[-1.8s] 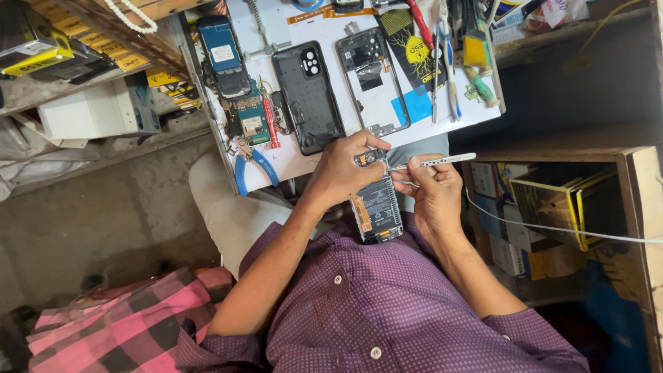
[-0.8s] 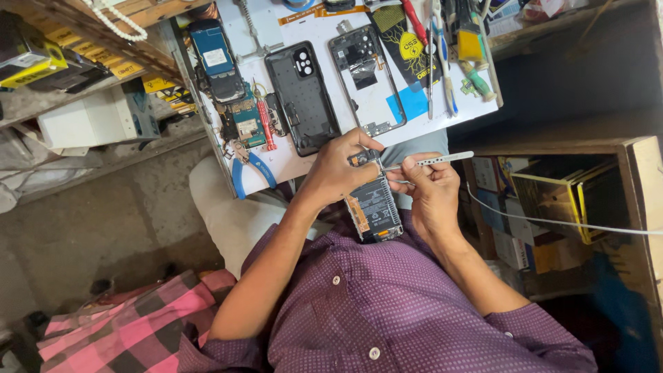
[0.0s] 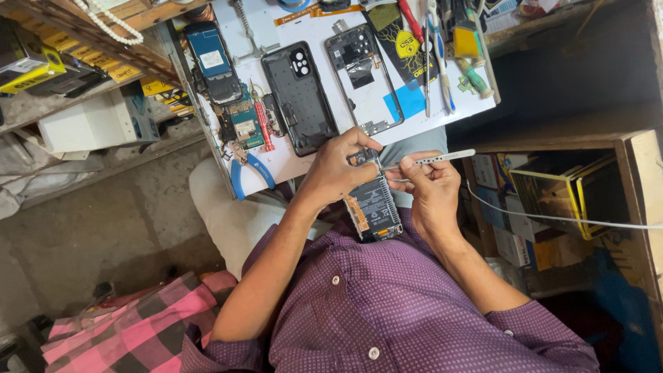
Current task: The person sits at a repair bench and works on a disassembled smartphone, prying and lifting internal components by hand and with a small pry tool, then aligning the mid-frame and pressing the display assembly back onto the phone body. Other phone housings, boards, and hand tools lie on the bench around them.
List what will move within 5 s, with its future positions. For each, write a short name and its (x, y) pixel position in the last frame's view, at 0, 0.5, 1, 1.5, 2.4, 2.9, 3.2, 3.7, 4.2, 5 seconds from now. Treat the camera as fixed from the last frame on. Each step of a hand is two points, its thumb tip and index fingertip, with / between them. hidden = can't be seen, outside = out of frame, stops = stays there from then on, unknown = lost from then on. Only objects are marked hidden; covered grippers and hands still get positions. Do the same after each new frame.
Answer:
metal tweezers: (428, 161) (428, 160) (429, 161) (431, 164) (426, 152) (409, 158) (408, 156) (411, 151) (413, 151) (416, 157)
right hand: (407, 160)/(407, 158) (407, 160)/(406, 160) (408, 161)/(408, 158) (405, 164)/(408, 160) (406, 165)/(398, 154) (378, 170)/(377, 165) (381, 166)/(379, 167) stops

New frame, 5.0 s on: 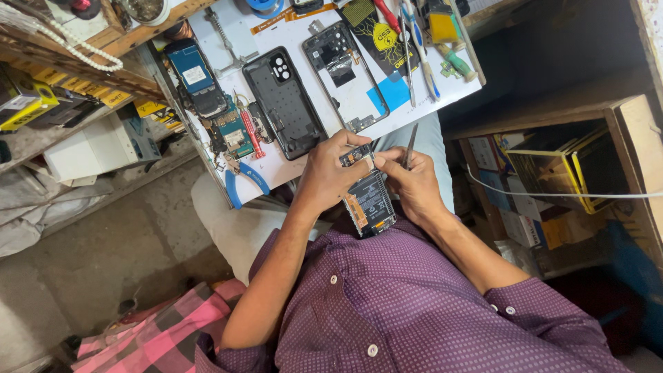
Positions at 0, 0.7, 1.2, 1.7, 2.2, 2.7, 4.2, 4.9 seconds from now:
left hand: (372, 161)/(367, 142) (371, 162)/(367, 144) (370, 163)/(370, 144) (371, 165)/(373, 145) (374, 167)/(375, 148) (373, 170)/(373, 151) (371, 171)/(373, 152) (350, 150)/(350, 133)

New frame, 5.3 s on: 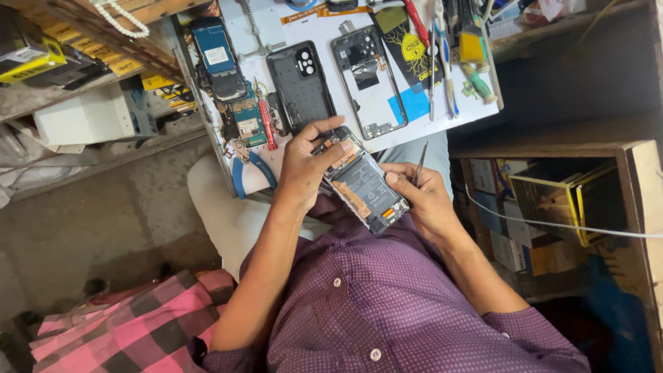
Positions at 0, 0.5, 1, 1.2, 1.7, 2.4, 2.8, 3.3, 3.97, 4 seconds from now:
opened smartphone body with exposed battery: (359, 180) (330, 156) (325, 160) (325, 160) (331, 159) (324, 170) (324, 171) (324, 168) (319, 167) (317, 166)
metal tweezers: (421, 166) (391, 147) (436, 59) (421, 49) (401, 62) stops
left hand: (348, 146)/(344, 121) (325, 151)/(311, 119) (326, 155)/(312, 126) (326, 154)/(313, 126) (334, 156)/(327, 132) (326, 156)/(327, 147) (326, 157)/(326, 148) (328, 155)/(327, 144) (319, 150)/(316, 138) (317, 150)/(315, 135)
right hand: (390, 177)/(378, 170) (360, 153)/(351, 147) (436, 80)/(443, 49) (427, 66)/(426, 34) (357, 188)/(357, 145) (355, 196)/(350, 158) (355, 198)/(350, 160) (355, 196)/(350, 157) (347, 193)/(340, 153) (346, 192)/(338, 152)

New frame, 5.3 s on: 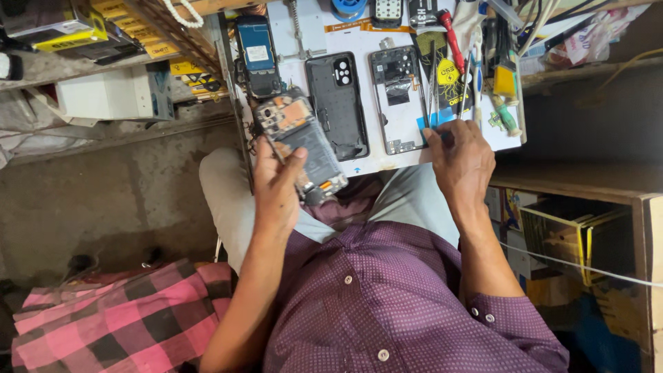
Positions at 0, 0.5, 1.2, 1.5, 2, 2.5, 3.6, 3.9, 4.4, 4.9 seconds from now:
opened smartphone body with exposed battery: (300, 146) (269, 153) (293, 150) (291, 145) (329, 125) (357, 123) (357, 123) (357, 123) (357, 123) (353, 112)
black phone mid-frame: (401, 99) (400, 101) (405, 101) (416, 94) (386, 112) (386, 133) (393, 120) (398, 117) (404, 119) (434, 110)
left hand: (301, 153)/(286, 128) (269, 156)/(252, 130) (291, 153)/(275, 123) (287, 149)/(235, 100) (335, 111)/(339, 112) (359, 109)/(356, 118) (360, 100)/(360, 106) (363, 99)/(365, 107) (362, 101)/(367, 107) (352, 118)/(319, 75)
right hand: (428, 131)/(441, 132) (427, 133)/(437, 137) (441, 129)/(436, 124) (452, 128)/(445, 123) (423, 149)/(420, 139) (428, 125)/(423, 109) (446, 140)/(396, 137) (448, 141)/(397, 138) (450, 141)/(401, 140) (466, 156)/(434, 129)

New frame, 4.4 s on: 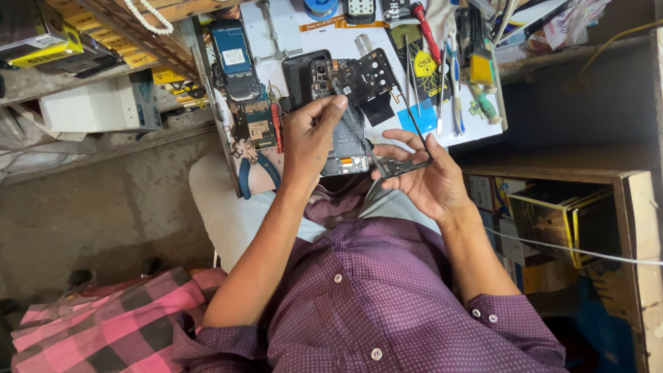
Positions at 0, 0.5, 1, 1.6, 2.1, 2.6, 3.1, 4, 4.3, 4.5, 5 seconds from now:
opened smartphone body with exposed battery: (341, 120) (333, 109) (330, 106) (334, 104) (332, 100) (328, 104) (329, 111) (332, 114) (349, 130) (360, 147) (398, 191)
black phone mid-frame: (383, 113) (412, 101) (396, 99) (370, 100) (374, 95) (365, 103) (350, 111) (354, 111) (362, 130) (365, 163) (400, 204)
left hand: (343, 98)/(350, 105) (335, 115)/(300, 75) (335, 110)/(319, 89) (341, 110)/(333, 85) (339, 108)/(322, 76) (338, 115)/(278, 70) (322, 107)/(311, 75) (332, 106)/(317, 77) (341, 105)/(319, 63) (360, 135)/(338, 68) (414, 181)/(416, 130)
right hand: (433, 133)/(385, 135) (448, 146)/(417, 122) (419, 142)/(409, 111) (377, 152)/(399, 111) (378, 145)/(402, 109) (374, 151)/(397, 114) (363, 155)/(376, 116) (351, 138)/(364, 83) (367, 113)/(376, 72) (388, 107)/(384, 84) (444, 160)/(434, 151)

